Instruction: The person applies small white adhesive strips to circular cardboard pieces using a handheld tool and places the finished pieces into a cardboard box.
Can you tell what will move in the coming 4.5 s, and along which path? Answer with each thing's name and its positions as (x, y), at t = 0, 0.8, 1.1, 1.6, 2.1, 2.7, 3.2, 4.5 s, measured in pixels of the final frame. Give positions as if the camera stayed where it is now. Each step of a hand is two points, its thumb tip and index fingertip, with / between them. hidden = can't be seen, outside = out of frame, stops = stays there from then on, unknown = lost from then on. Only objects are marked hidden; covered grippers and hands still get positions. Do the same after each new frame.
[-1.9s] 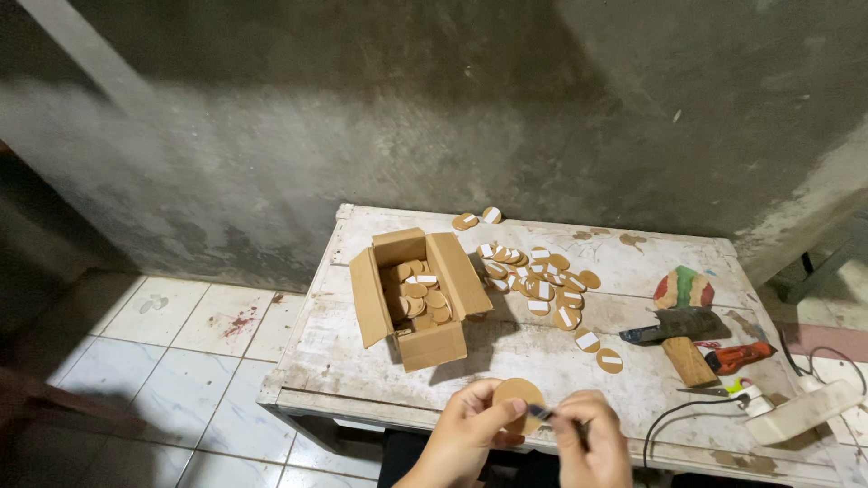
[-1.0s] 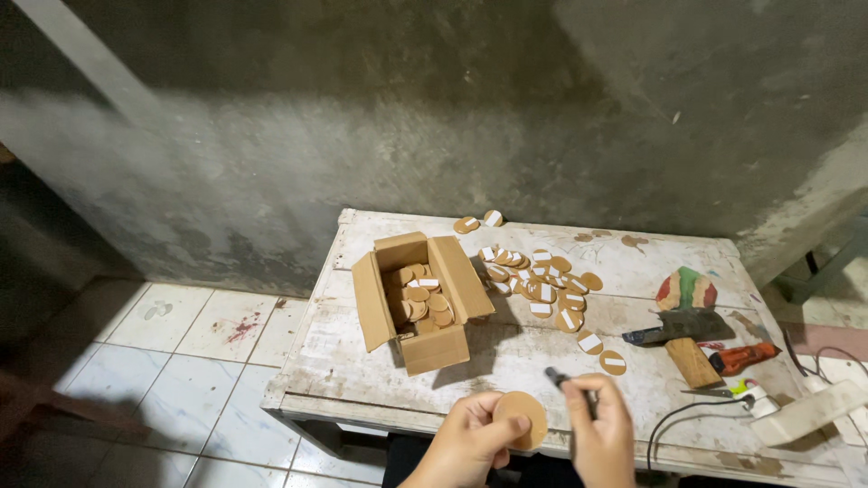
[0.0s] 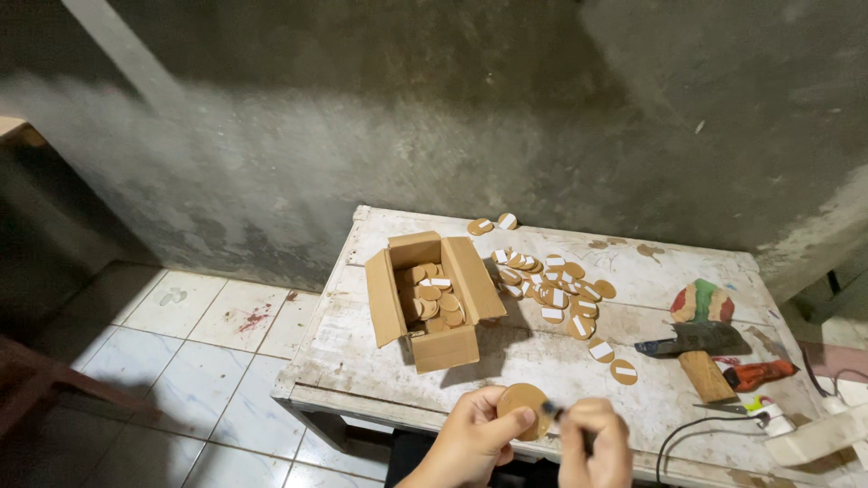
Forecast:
round cardboard disc: (523, 411) (539, 440) (532, 412) (532, 427) (533, 430) (541, 447) (534, 422) (547, 440)
small dark handheld tool: (566, 420) (579, 400) (581, 426) (572, 405) (573, 420) (572, 418) (604, 416) (579, 437)
left hand: (534, 409)/(529, 414) (551, 442)/(545, 451) (543, 413)/(544, 419) (546, 434)/(546, 428) (546, 441)/(540, 429) (553, 470)/(552, 455) (556, 427)/(541, 410) (561, 454)/(548, 434)
right hand: (568, 412)/(569, 427) (583, 401)/(583, 402) (583, 422)/(584, 429) (577, 402)/(578, 407) (571, 415)/(571, 424) (574, 413)/(575, 426) (613, 416)/(614, 422) (583, 427)/(583, 437)

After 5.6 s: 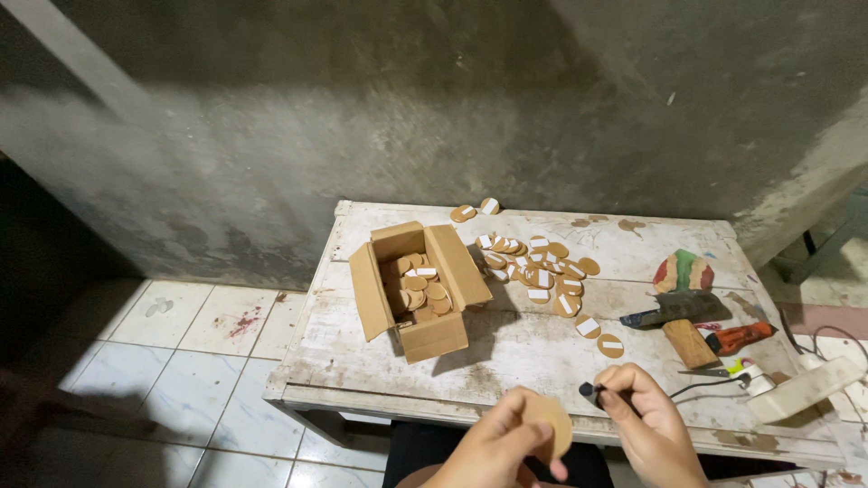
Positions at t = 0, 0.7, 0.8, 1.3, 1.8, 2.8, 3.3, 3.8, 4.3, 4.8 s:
round cardboard disc: (545, 427) (543, 420) (541, 416) (538, 406) (540, 406) (556, 442) (419, 286) (420, 279) hidden hidden
small dark handheld tool: (601, 397) (571, 384) (582, 380) (586, 385) (588, 396) (591, 378) (611, 391) (602, 381) (593, 378) (598, 386)
left hand: (551, 422)/(550, 421) (555, 428)/(551, 422) (554, 424)/(553, 417) (553, 418)/(547, 418) (553, 417)/(552, 411) (562, 459)/(565, 449) (435, 300)/(430, 296) (436, 280)/(438, 286) (520, 304)/(501, 319) (530, 324)/(529, 314)
right hand: (604, 391)/(608, 401) (574, 380)/(574, 384) (586, 375)/(582, 378) (588, 381)/(589, 385) (594, 389)/(596, 400) (595, 373)/(598, 380) (616, 385)/(613, 398) (605, 380)/(605, 378) (605, 363)/(602, 357) (617, 374)/(625, 360)

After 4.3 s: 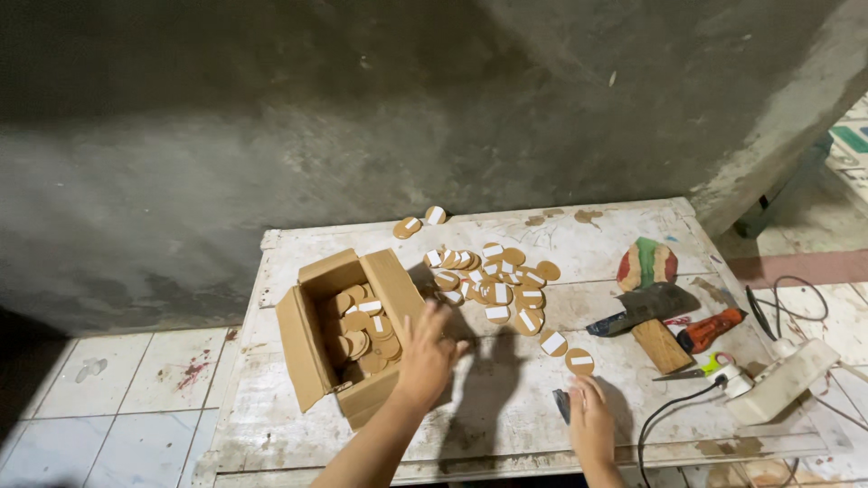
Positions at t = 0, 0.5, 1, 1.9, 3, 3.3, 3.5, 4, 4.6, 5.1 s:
round cardboard disc: (529, 321) (529, 321) (529, 321) (531, 321) (496, 357) (488, 366) (498, 381) (505, 415) (500, 431) (499, 440)
small dark handheld tool: (564, 405) (571, 414) (571, 414) (572, 415) (570, 411) (541, 385) (530, 407) (526, 466) outside outside
left hand: (469, 349)/(451, 368) (488, 359)/(487, 345) (535, 339)/(532, 320) (534, 339)/(530, 323) (493, 358)/(494, 339) (484, 372)/(476, 341) (493, 391)/(482, 357) (499, 433)/(484, 392) (495, 448)/(483, 404) (494, 456)/(482, 409)
right hand: (574, 390)/(571, 382) (589, 400)/(595, 381) (587, 405)/(589, 392) (567, 424)/(567, 407) (578, 418)/(577, 412) (543, 393)/(545, 374) (531, 419)/(539, 395) (522, 467)/(528, 453) outside outside

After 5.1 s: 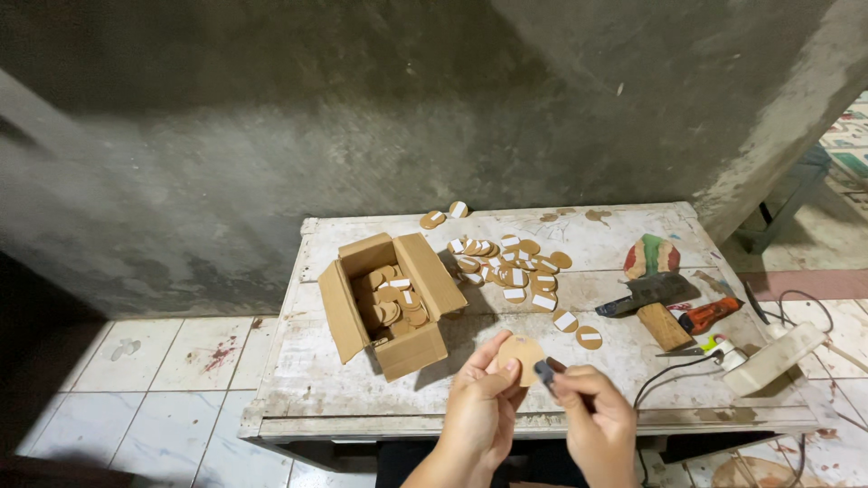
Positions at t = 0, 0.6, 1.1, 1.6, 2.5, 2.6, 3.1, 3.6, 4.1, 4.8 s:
round cardboard disc: (521, 361) (526, 368) (531, 378) (548, 401) (531, 387) (526, 384) (532, 393) (526, 383) (531, 401) (538, 428)
small dark handheld tool: (555, 381) (553, 394) (565, 394) (579, 372) (573, 367) (581, 377) (581, 377) (559, 396) (565, 412) (578, 393)
left hand: (518, 362)/(507, 333) (523, 370)/(515, 340) (528, 380)/(522, 351) (545, 397)/(545, 372) (542, 389)/(529, 366) (538, 385)/(524, 360) (548, 396)/(534, 369) (537, 388)/(535, 380) (543, 396)/(541, 393) (556, 433)/(560, 428)
right hand: (558, 386)/(552, 384) (553, 389)/(548, 392) (564, 389)/(561, 391) (582, 370)/(583, 368) (576, 369)/(574, 365) (583, 380)/(582, 378) (585, 376)/(588, 378) (558, 388)/(553, 394) (564, 405)/(564, 415) (584, 391)/(585, 393)

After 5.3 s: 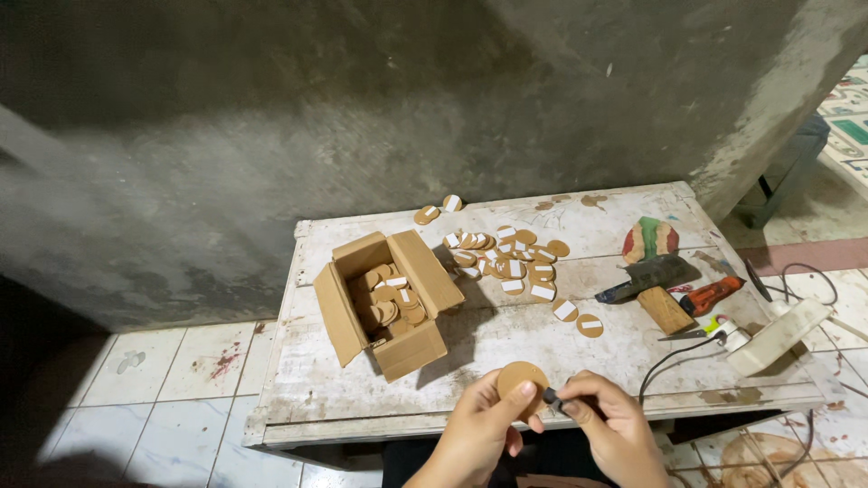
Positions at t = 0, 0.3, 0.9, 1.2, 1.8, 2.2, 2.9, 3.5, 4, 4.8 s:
round cardboard disc: (522, 389) (520, 388) (514, 388) (511, 386) (517, 399) (529, 422) (535, 439) (527, 432) (515, 387) (526, 424)
small dark handheld tool: (562, 403) (553, 411) (542, 406) (540, 414) (559, 400) (562, 387) (557, 412) (554, 420) (603, 388) (568, 408)
left hand: (533, 383)/(538, 390) (532, 380)/(533, 392) (526, 381)/(524, 393) (521, 379)/(521, 389) (530, 391)/(527, 405) (544, 419)/(541, 423) (553, 440)/(545, 440) (552, 435)/(530, 444) (532, 387)/(518, 384) (540, 427)/(532, 427)
right hand: (566, 401)/(560, 398) (558, 401)/(540, 400) (558, 399)/(534, 397) (548, 414)/(533, 415) (569, 398)/(554, 398) (564, 381)/(553, 386) (550, 404)/(545, 414) (554, 412)/(550, 421) (587, 379)/(602, 383) (565, 398)/(556, 403)

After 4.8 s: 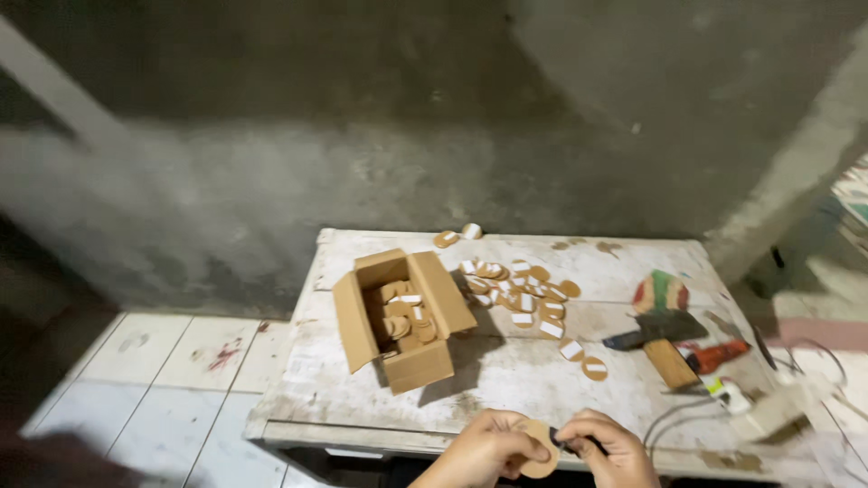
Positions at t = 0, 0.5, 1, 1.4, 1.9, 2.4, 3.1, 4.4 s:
round cardboard disc: (534, 447) (520, 448) (486, 417) (434, 375) (481, 373) (492, 392) (483, 416) (489, 423)
small dark handheld tool: (572, 442) (549, 446) (556, 408) (539, 399) (512, 386) (513, 408) (511, 425) (530, 426)
left hand: (548, 453)/(540, 452) (527, 462)/(526, 462) (500, 426)/(494, 420) (440, 375)/(433, 371) (486, 369)/(483, 367) (498, 389)/(497, 389) (489, 414)/(492, 407) (495, 426)/(505, 420)
right hand: (570, 432)/(561, 435) (549, 436)/(539, 434) (561, 406)/(555, 405) unknown

